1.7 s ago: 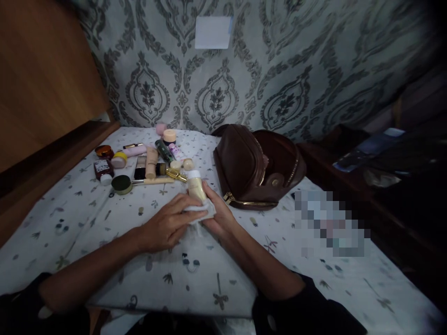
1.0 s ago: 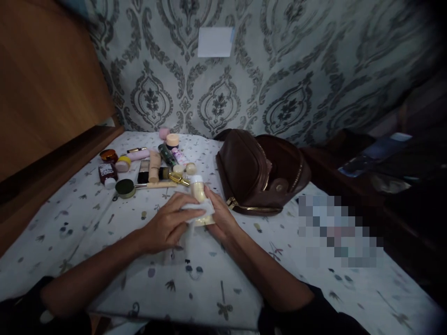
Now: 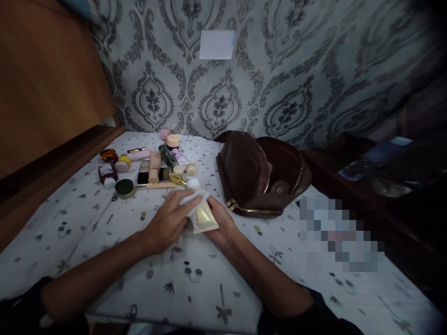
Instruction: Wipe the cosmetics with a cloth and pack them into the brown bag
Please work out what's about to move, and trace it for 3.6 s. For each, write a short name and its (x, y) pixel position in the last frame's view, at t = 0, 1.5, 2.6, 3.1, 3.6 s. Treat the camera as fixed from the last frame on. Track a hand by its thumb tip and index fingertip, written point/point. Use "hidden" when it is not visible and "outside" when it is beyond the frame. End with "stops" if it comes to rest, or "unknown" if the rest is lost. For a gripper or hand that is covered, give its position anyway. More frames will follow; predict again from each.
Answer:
cream cosmetic tube: (201, 209) (201, 220) (351, 133) (291, 144) (280, 142)
white cloth: (194, 201) (187, 206) (265, 127) hidden hidden
left hand: (186, 213)/(205, 195) (179, 207)/(196, 191) (277, 126)/(277, 125) unknown
right hand: (200, 186)/(193, 193) (192, 192)/(186, 199) (388, 121)/(353, 125) (306, 133)/(291, 137) (288, 143)/(279, 141)

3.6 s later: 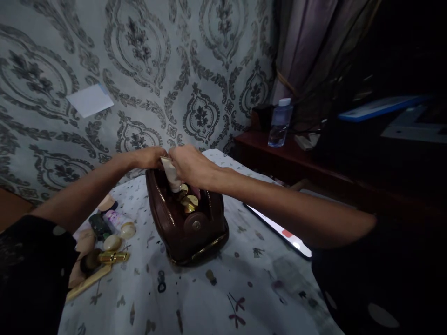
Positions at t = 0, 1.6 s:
right hand: (176, 171)/(172, 172) (161, 178)/(162, 173)

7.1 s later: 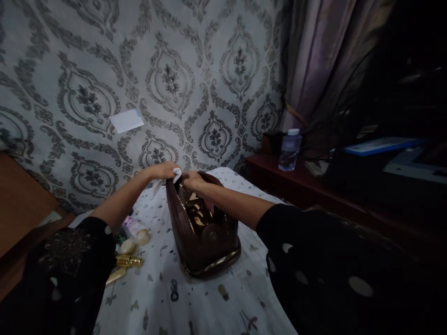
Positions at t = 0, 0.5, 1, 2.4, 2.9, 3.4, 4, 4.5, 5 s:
white cloth: (175, 174) (174, 174) (170, 173) (80, 249) hidden hidden (84, 299) hidden hidden
dark green bottle: hidden hidden hidden (109, 236) (109, 236) (108, 235) (101, 290) (104, 291) (101, 315)
left hand: (171, 177)/(176, 179) (170, 176)/(177, 178) (169, 175)/(177, 174) (86, 249)/(93, 242) (119, 217)/(116, 215) (100, 209)/(103, 209) (96, 261)/(101, 258) (119, 316)/(130, 309) (128, 318)/(130, 321)

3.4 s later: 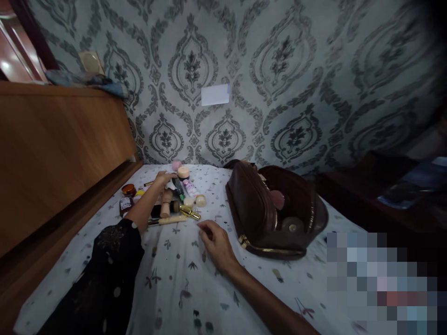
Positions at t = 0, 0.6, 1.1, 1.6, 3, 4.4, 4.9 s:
white cloth: hidden (170, 222) hidden hidden (166, 228) (164, 242) (157, 243)
dark green bottle: (179, 187) (189, 222) (187, 224) (180, 238) (183, 245) (181, 249) (178, 252)
left hand: (173, 165)/(172, 166) (183, 202)/(180, 202) (202, 245)/(207, 246) (202, 250)/(200, 253) (174, 226)/(171, 226) (163, 246)/(171, 240) (159, 246)/(163, 239)
right hand: (202, 232)/(196, 227) (199, 233)/(198, 226) (200, 248)/(208, 242) (198, 256)/(203, 243) (196, 259)/(196, 248) (195, 263)/(195, 249) (193, 266)/(193, 260)

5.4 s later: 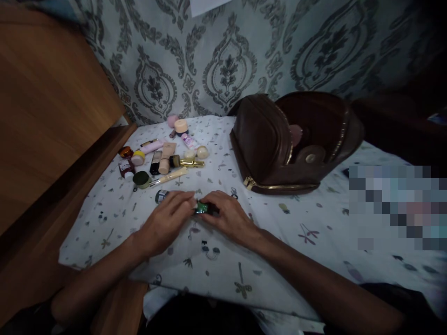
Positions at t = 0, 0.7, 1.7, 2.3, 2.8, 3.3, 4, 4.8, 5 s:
white cloth: (193, 205) (160, 203) (158, 206) (159, 209) (161, 213) (163, 214) (174, 216) (189, 218) (157, 225)
dark green bottle: (183, 202) (179, 205) (179, 209) (183, 215) (178, 215) (178, 217) (170, 222) (170, 229) (173, 230)
left hand: (189, 210)/(196, 206) (157, 206)/(164, 203) (152, 208)/(161, 207) (166, 221)/(177, 220) (156, 218)/(167, 216) (157, 223)/(167, 222) (179, 230)/(190, 232) (177, 235)/(188, 237) (152, 233)/(160, 234)
right hand: (201, 214)/(201, 209) (200, 215)/(198, 209) (197, 217)/(199, 213) (195, 223)/(199, 219) (195, 221)/(197, 219) (194, 226)/(194, 219) (194, 228)/(192, 222) (195, 232)/(191, 225) (195, 234)/(189, 225)

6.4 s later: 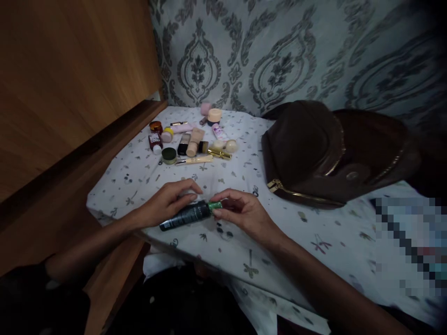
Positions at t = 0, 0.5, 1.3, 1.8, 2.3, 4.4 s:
white cloth: (190, 194) (184, 197) (203, 195) (254, 202) (253, 199) (243, 195)
dark green bottle: (190, 215) (217, 200) (238, 215) hidden (399, 114) (324, 127)
left hand: (196, 195)/(199, 197) (195, 189)/(202, 191) (212, 190)/(214, 184) (277, 204)/(250, 186) (277, 196)/(243, 183) (253, 193)/(238, 184)
right hand: (211, 211)/(210, 203) (252, 202)/(251, 190) (255, 255)/(253, 212) unknown

